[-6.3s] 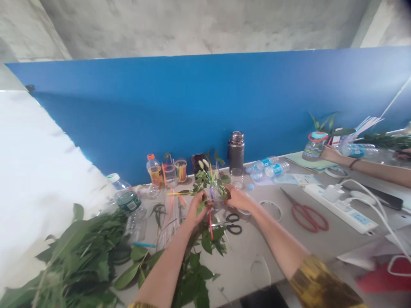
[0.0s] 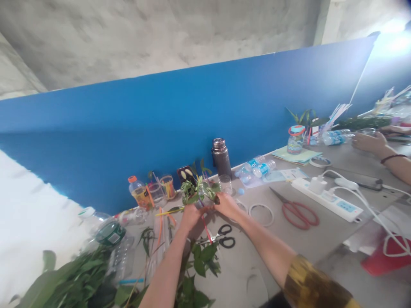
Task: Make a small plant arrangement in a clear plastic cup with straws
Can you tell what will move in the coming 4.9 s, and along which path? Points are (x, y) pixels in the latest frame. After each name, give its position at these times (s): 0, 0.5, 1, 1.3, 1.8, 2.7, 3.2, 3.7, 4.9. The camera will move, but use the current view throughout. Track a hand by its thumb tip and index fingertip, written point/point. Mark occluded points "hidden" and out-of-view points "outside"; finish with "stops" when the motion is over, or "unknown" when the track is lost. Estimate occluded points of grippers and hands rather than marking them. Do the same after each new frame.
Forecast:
clear ribbed plastic cup: (225, 185) (225, 185) (225, 185) (225, 185) (225, 185) (225, 185) (227, 183) (207, 222) (209, 224)
thin white tape roll: (239, 209) (239, 209) (239, 209) (239, 209) (239, 209) (239, 209) (239, 209) hidden (236, 182)
clear cup with plant sprigs and straws: (202, 196) (204, 203) (198, 206) stops
long white strip: hidden hidden (219, 254) (221, 256) (228, 279) stops
left hand: (207, 205)/(206, 205) (200, 220)/(199, 214) (177, 239)/(177, 245) (186, 229)/(187, 235) (197, 222)/(198, 226) (188, 220)/(191, 222) (194, 219)/(197, 221) unknown
right hand: (214, 207)/(214, 202) (224, 200)/(223, 204) (208, 235)/(215, 233) (216, 233)/(218, 235) (211, 225)/(217, 227) (243, 204)/(244, 200) (229, 184)/(229, 185) (216, 213)/(216, 213) (240, 181)/(239, 180)

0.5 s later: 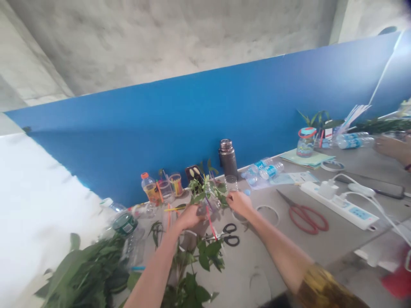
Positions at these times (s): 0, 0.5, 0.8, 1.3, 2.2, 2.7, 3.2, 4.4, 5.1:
clear ribbed plastic cup: (232, 184) (232, 184) (232, 184) (232, 184) (232, 184) (233, 183) (212, 218) (214, 220) (209, 214)
thin white tape roll: (241, 214) (241, 214) (241, 214) (241, 214) (241, 214) (241, 214) hidden (242, 182) (226, 203)
long white strip: hidden (223, 248) (224, 251) (231, 272) stops
left hand: (205, 216)/(205, 211) (184, 232)/(184, 238) (192, 224)/(193, 230) (203, 218)/(204, 222) (194, 216)/(197, 218) (200, 215)/(203, 217) unknown
right hand: (229, 199)/(228, 203) (213, 232)/(219, 230) (221, 230)/(222, 232) (216, 222)/(221, 224) (248, 204)/(250, 200) (235, 183)/(235, 185) (222, 210)/(221, 210) (246, 180)/(245, 180) (223, 205)/(222, 205)

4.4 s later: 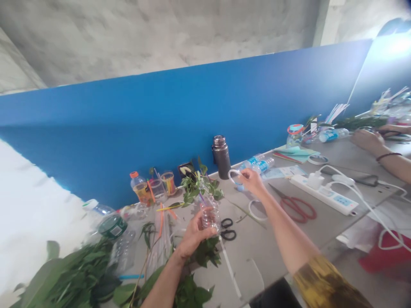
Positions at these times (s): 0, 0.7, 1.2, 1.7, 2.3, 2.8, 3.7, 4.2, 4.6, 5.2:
clear ribbed plastic cup: (209, 217) (203, 211) (204, 214) (199, 215) (197, 214) stops
thin white tape roll: (236, 177) (221, 198) (221, 199) (216, 209) (214, 211) (216, 212) (221, 208) (219, 209) (219, 210) (221, 218)
left hand: (216, 230)/(213, 210) (202, 213)/(203, 203) (203, 216)/(205, 201) (207, 213)/(201, 203) (204, 212)/(196, 202) (202, 212)/(192, 200) (205, 212)/(197, 202) (206, 211)/(201, 204) (204, 210)/(200, 204) (200, 210)/(196, 204)
right hand: (239, 176)/(239, 176) (218, 201)/(217, 201) (218, 201)/(217, 203) (215, 210)/(212, 211) (214, 212)/(209, 213) (210, 211)/(211, 215) (215, 207)/(217, 212) (214, 209)/(214, 214) (213, 209)/(214, 213) (212, 208)/(211, 210)

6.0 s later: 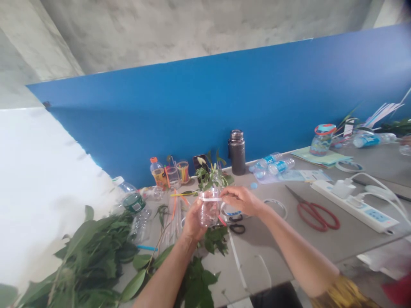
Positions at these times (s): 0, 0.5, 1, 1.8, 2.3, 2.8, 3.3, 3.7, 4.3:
clear ribbed plastic cup: (210, 209) (212, 209) (212, 202) (207, 202) (205, 201) (211, 200) stops
left hand: (203, 198)/(212, 194) (203, 196)/(214, 196) (218, 204)/(213, 196) (215, 200)/(206, 195) (213, 200)/(202, 193) (217, 204)/(211, 196) (217, 205)/(214, 195) (215, 206)/(216, 194) (220, 208)/(215, 194)

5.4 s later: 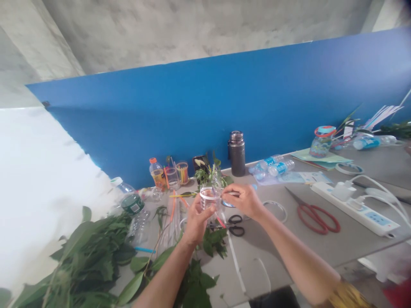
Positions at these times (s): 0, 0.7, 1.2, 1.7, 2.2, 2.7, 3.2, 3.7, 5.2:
clear ribbed plastic cup: (209, 203) (209, 204) (210, 204) (208, 202) (201, 203) (198, 202) (199, 203) (201, 202) (211, 208)
left hand: (215, 207)/(211, 193) (212, 208)/(213, 196) (211, 209)/(215, 195) (216, 203)/(211, 193) (209, 203)/(201, 194) (199, 203)/(193, 190) (203, 201)/(194, 190) (210, 200)/(200, 193) (216, 213)/(215, 196)
right hand: (223, 195)/(222, 197) (224, 196)/(222, 197) (223, 196)/(222, 198) (222, 198)/(221, 201) (224, 201)/(223, 205) (222, 203)/(221, 207) (221, 202)/(221, 206) (223, 199)/(223, 202) (225, 200)/(224, 202)

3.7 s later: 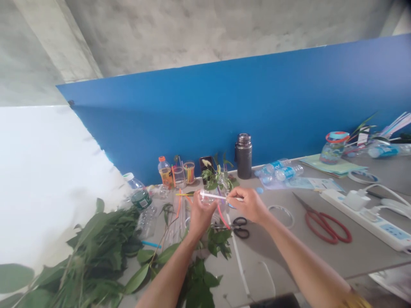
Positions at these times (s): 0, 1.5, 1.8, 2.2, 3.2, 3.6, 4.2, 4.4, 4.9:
clear ribbed plastic cup: (207, 201) (217, 207) (217, 209) (219, 210) (221, 212) (213, 208) (209, 206) stops
thin white tape roll: (236, 200) (238, 205) (238, 205) (240, 206) (241, 210) (234, 210) (228, 227) (226, 231) (221, 227)
left hand: (216, 200)/(207, 192) (223, 213)/(221, 197) (220, 215)/(223, 198) (215, 209)/(221, 195) (217, 208)/(224, 198) (220, 203)/(215, 193) (211, 201)/(209, 192) (209, 201)/(210, 192) (214, 206)/(214, 192)
right hand: (229, 199)/(229, 203) (231, 201)/(230, 202) (231, 201)/(229, 203) (231, 200)/(230, 202) (229, 203)/(231, 206) (228, 208)/(225, 208) (226, 203)/(222, 205) (234, 208)/(235, 214) (244, 224)/(240, 223)

